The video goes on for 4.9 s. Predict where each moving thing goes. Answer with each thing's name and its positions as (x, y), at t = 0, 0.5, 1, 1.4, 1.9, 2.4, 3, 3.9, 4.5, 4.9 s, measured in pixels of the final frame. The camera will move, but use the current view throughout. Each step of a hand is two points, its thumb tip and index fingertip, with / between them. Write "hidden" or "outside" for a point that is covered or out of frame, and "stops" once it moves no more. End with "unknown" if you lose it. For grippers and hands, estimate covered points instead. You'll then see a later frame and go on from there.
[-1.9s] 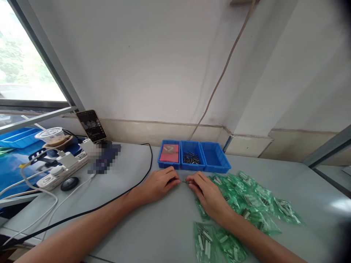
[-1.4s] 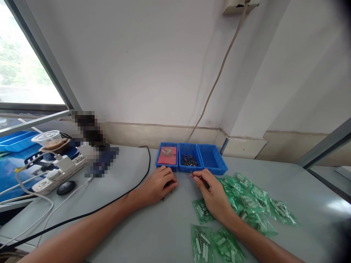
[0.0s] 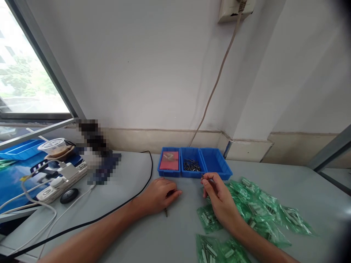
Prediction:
left hand: (180, 192)/(171, 198) (179, 190)/(171, 196) (180, 189)/(170, 195) (179, 189)/(169, 195) (179, 190)/(170, 196) (179, 190)/(175, 192) stops
right hand: (203, 179)/(202, 182) (206, 177)/(200, 180) (203, 179)/(202, 182) (201, 181)/(198, 183) (198, 184)/(199, 186) (200, 181)/(197, 185) (200, 183)/(202, 186) (202, 182)/(203, 189) (201, 180)/(202, 183) (204, 178)/(201, 181)

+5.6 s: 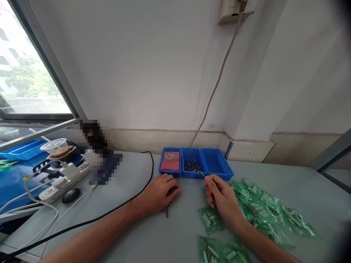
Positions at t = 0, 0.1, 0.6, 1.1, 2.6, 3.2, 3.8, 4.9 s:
bunch of dark metal pins: (166, 210) (166, 210) (166, 210) (164, 202) (183, 197) (178, 197) (178, 197) (180, 199)
left hand: (179, 190)/(176, 191) (180, 189)/(177, 190) (182, 187)/(179, 189) (175, 218)/(175, 192) (187, 202)/(187, 195) (185, 199)/(182, 197) (183, 200)/(185, 175) (187, 205)/(188, 193)
right hand: (205, 175)/(206, 187) (206, 175)/(209, 188) (199, 176)/(195, 172) (201, 185)/(196, 188) (195, 194)/(192, 198) (198, 191)/(199, 196) (217, 185)/(209, 169) (210, 177)/(210, 172)

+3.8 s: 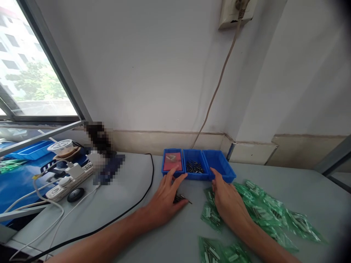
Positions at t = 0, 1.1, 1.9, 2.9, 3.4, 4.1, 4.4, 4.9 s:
left hand: (185, 201)/(187, 176) (188, 207)/(189, 194) (187, 203)/(183, 202) (183, 196)/(179, 199) (184, 198)/(179, 200) (187, 200)/(182, 199) (191, 211)/(183, 198) (188, 213)/(175, 195)
right hand: (218, 186)/(210, 170) (211, 178)/(211, 174) (209, 181)/(204, 177) (204, 184)/(202, 186) (206, 181)/(203, 185) (206, 174)/(206, 183) (202, 180)/(199, 179) (193, 199)/(186, 196)

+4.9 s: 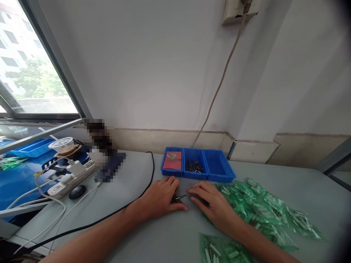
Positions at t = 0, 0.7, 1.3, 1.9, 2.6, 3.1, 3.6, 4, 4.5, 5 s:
small metal pin: (184, 196) (188, 192) (193, 188) (202, 179) (204, 171) hidden hidden hidden hidden hidden
small metal pin: hidden hidden hidden (188, 199) (188, 199) (188, 199) (188, 199) (191, 194) (191, 190) (200, 180)
left hand: (189, 211)/(176, 193) (186, 204)/(180, 199) (185, 201)/(183, 198) (185, 201)/(184, 197) (186, 201)/(181, 197) (184, 200)/(184, 196) (185, 201)/(181, 198) (184, 198)/(183, 198) (184, 201)/(179, 194) (183, 199)/(176, 194)
right hand: (194, 197)/(187, 195) (193, 198)/(192, 203) (200, 191)/(202, 197) (204, 179)/(208, 191) (205, 172)/(206, 183) (200, 179)/(198, 180) (195, 195)/(194, 201) (197, 192)/(198, 198) (199, 190)/(198, 190) (204, 179)/(202, 184)

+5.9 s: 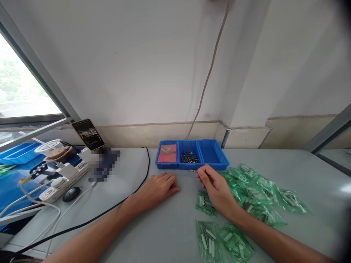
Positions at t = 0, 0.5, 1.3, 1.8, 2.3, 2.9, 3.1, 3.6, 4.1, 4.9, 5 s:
small metal pin: (194, 171) (193, 171) (194, 170) (193, 176) (190, 176) (197, 164) (196, 165) (192, 168) (191, 168) hidden hidden
right hand: (199, 170)/(198, 179) (197, 171)/(196, 174) (198, 172)/(198, 175) (198, 170)/(202, 185) (197, 177)/(197, 179) (200, 169)/(202, 177) (198, 171)/(199, 175) (197, 168)/(203, 181) (195, 170)/(198, 178) (196, 171)/(193, 166) (192, 176)/(190, 176)

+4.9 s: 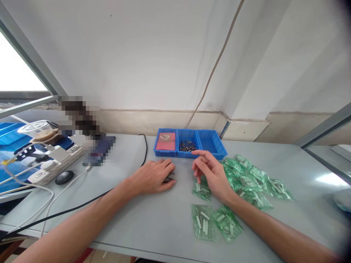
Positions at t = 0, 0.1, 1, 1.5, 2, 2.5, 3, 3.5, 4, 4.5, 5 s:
small metal pin: hidden hidden (180, 174) (185, 167) (188, 162) (188, 165) (191, 163) stops
bunch of dark metal pins: (169, 178) (168, 178) hidden hidden (169, 172) (170, 173) (172, 172) (171, 174) (170, 176) (170, 178) (163, 185)
left hand: (173, 180)/(171, 174) (172, 179)/(171, 174) (176, 173)/(178, 174) (176, 173)/(178, 174) (175, 172)/(174, 166) (177, 174)/(171, 174) (176, 175)/(172, 174) (178, 176)/(170, 175) (177, 176)/(171, 175) (177, 174)/(171, 175) (177, 172)/(172, 172)
right hand: (196, 159)/(193, 154) (191, 164)/(189, 164) (184, 176)/(185, 178) (190, 171)/(189, 172) (196, 164)/(187, 163) (193, 164)/(187, 166) (196, 162)/(191, 165) stops

